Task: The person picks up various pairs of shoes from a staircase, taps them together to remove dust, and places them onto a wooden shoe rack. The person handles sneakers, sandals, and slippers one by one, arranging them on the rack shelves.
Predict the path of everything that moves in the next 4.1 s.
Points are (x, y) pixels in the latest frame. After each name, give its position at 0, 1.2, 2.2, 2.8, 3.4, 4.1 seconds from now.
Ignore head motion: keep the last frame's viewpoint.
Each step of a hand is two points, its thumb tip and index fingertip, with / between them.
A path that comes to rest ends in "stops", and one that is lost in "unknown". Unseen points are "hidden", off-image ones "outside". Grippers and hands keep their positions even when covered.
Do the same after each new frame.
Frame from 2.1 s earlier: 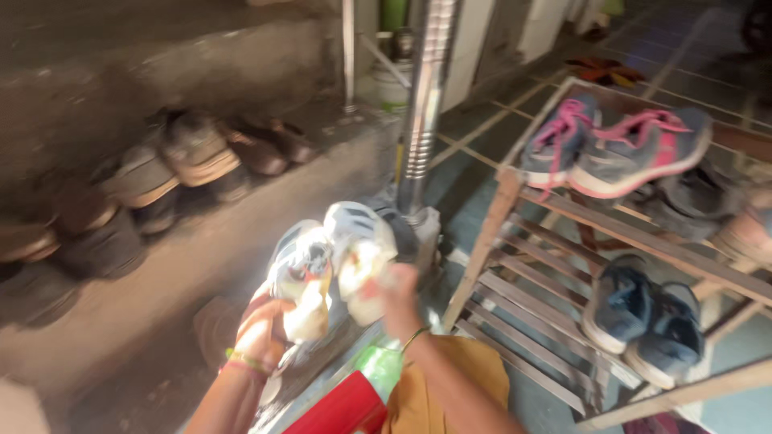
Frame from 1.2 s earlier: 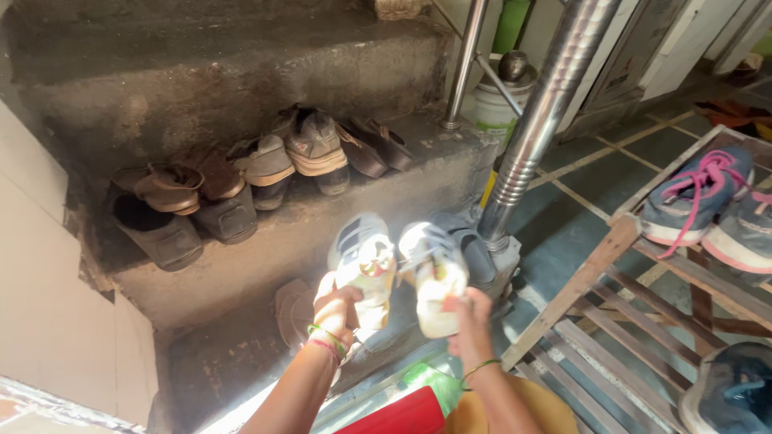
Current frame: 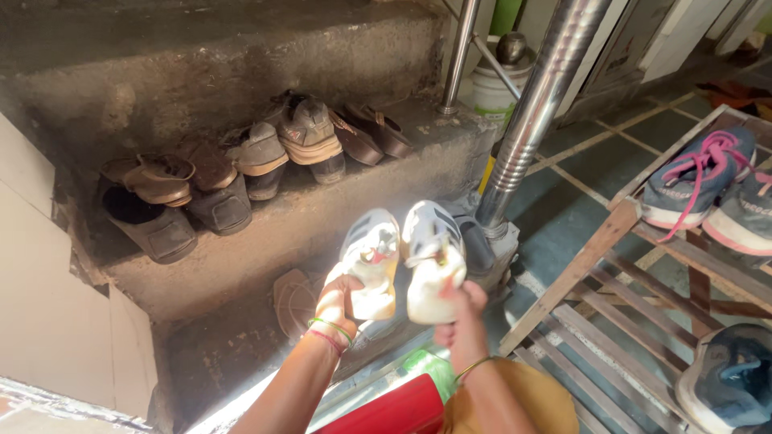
white sneaker with black stripes: (370, 260) (417, 285) (522, 311) (600, 333) (622, 350) (631, 338)
white sneaker with black stripes: (433, 260) (473, 298) (581, 343) (663, 375) (690, 391) (698, 381)
left hand: (363, 284)/(364, 268) (396, 309)/(405, 280) (500, 335)/(510, 292) (578, 350)/(576, 307) (607, 363)/(582, 316) (611, 364)/(583, 309)
right hand: (449, 292)/(455, 286) (475, 332)/(490, 323) (573, 382)/(596, 378) (661, 411)/(678, 408) (694, 428)/(712, 429) (691, 428)/(712, 421)

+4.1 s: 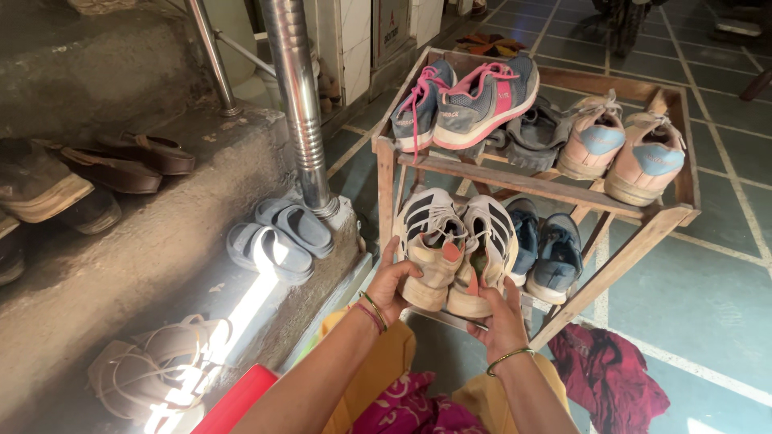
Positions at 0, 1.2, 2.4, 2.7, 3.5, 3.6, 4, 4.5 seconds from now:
white sneaker with black stripes: (431, 245) (437, 229) (439, 230) (440, 231) stops
left hand: (418, 273)/(398, 239) (424, 250)/(412, 227) (428, 246)/(418, 225) (428, 243)/(417, 225) (431, 240)/(423, 219) stops
right hand: (484, 290)/(505, 278) (485, 280)/(500, 268) (487, 267)/(498, 256) (485, 264)/(497, 253) stops

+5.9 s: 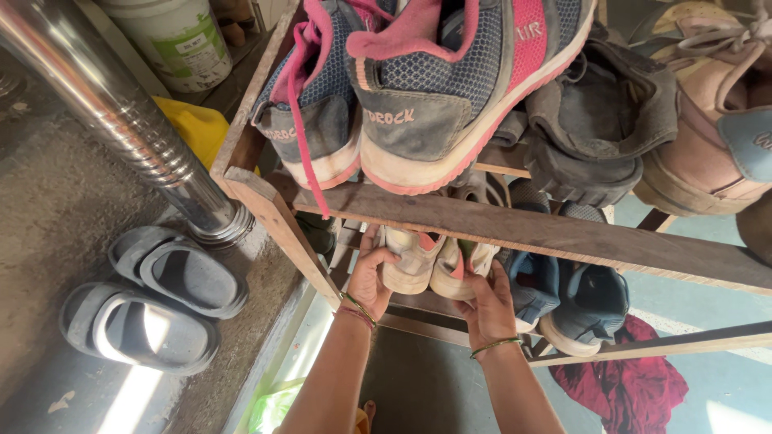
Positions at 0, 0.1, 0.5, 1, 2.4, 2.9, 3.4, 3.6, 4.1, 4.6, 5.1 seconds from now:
white sneaker with black stripes: (410, 253) (415, 254) (427, 252) (433, 253) (558, 265) (547, 267) (537, 248) (539, 253) (551, 254) (552, 252) (562, 256)
white sneaker with black stripes: (464, 259) (471, 259) (482, 258) (488, 259) (607, 272) (598, 272) (625, 267) (623, 269) (614, 263) (625, 264) (639, 271)
left hand: (394, 257)/(384, 217) (399, 255)/(390, 213) (407, 253)/(401, 210) (410, 252)/(406, 210) (518, 268)/(512, 227) (527, 256)/(520, 222) (548, 275)/(510, 215) (545, 287)/(512, 215) (560, 279)/(532, 217) (560, 288)/(518, 205) (577, 301)/(509, 213)
right hand: (473, 277)/(487, 257) (481, 275)/(493, 253) (495, 270)/(510, 254) (504, 271)/(513, 254) (619, 293)/(620, 277) (605, 290)/(616, 277) (593, 268)/(594, 256) (567, 261)/(589, 263) (590, 264)/(609, 249) (592, 271)/(617, 239) (589, 288)/(656, 231)

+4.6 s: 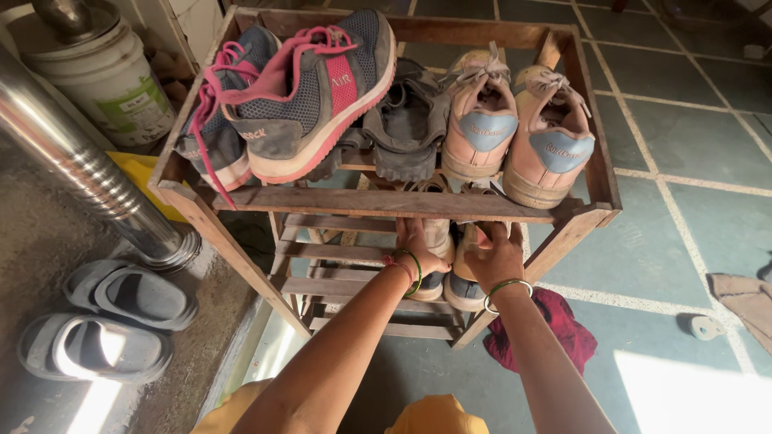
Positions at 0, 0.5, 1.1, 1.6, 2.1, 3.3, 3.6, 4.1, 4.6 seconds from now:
left hand: (451, 267)/(412, 206) (461, 274)/(404, 213) (466, 298)/(424, 219) (468, 310)/(427, 221) (386, 300)/(359, 220) outside outside outside outside
right hand: (468, 248)/(482, 221) (465, 261)/(499, 209) (454, 277)/(492, 218) (444, 274)/(479, 218) (381, 280)/(416, 213) outside/(18, 270) outside outside outside

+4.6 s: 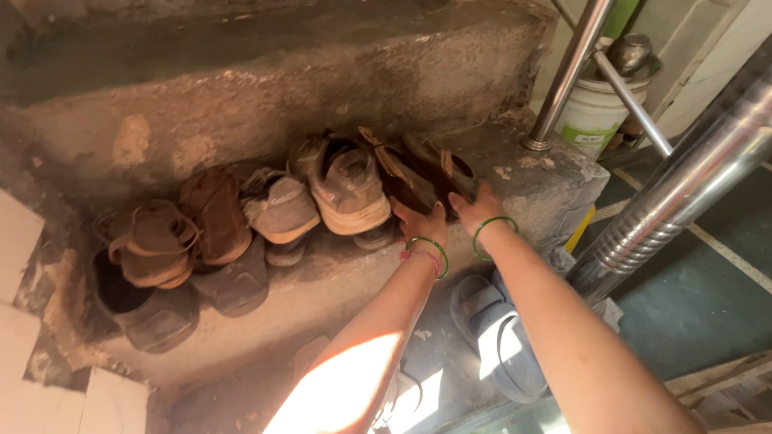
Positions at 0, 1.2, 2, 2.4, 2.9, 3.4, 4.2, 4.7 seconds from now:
brown flip-flop: (399, 176) (476, 313) (408, 307) (414, 326) (437, 342) (402, 328) (434, 370) (419, 379)
brown flip-flop: (444, 169) (543, 332) (633, 373) (544, 371) (515, 384) (545, 385) (513, 433) outside
left hand: (441, 204)/(388, 197) (490, 371)/(464, 353) (452, 387)/(419, 364) (441, 421)/(404, 368) outside/(401, 371) (392, 401)/(389, 383) outside/(416, 399) outside/(405, 387)
right hand: (452, 195)/(483, 179) (531, 399)/(586, 372) outside/(671, 421) outside/(584, 421) outside/(562, 419) outside/(590, 424) outside outside

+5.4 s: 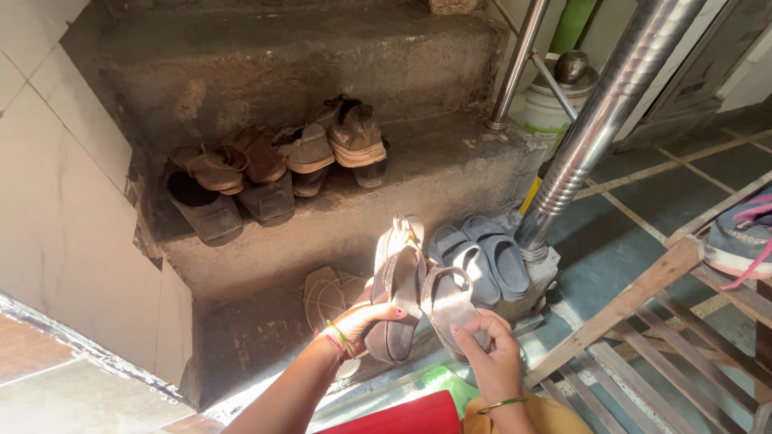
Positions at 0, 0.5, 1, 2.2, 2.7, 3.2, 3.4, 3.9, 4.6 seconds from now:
brown flip-flop: (397, 287) (386, 275) (401, 278) (405, 266) (381, 263) (405, 263) (397, 266) (402, 260) (405, 260)
brown flip-flop: (451, 307) (468, 300) (445, 273) (455, 243) (498, 232) (455, 255) (482, 262) (479, 257) (519, 269)
left hand: (399, 315)/(400, 275) (394, 304)/(396, 284) (400, 295)/(407, 292) (407, 284)/(415, 279) (397, 286)/(404, 271) (411, 288)/(416, 275) (408, 288)/(416, 277) (411, 285)/(416, 278) (425, 281)/(430, 275)
right hand: (456, 332)/(470, 321) (478, 333)/(486, 319) (460, 316)/(493, 284) (471, 300)/(497, 273) (493, 290)/(518, 268) (471, 305)/(493, 277) (485, 309)/(505, 285) (497, 305)/(515, 284) (520, 318)/(537, 295)

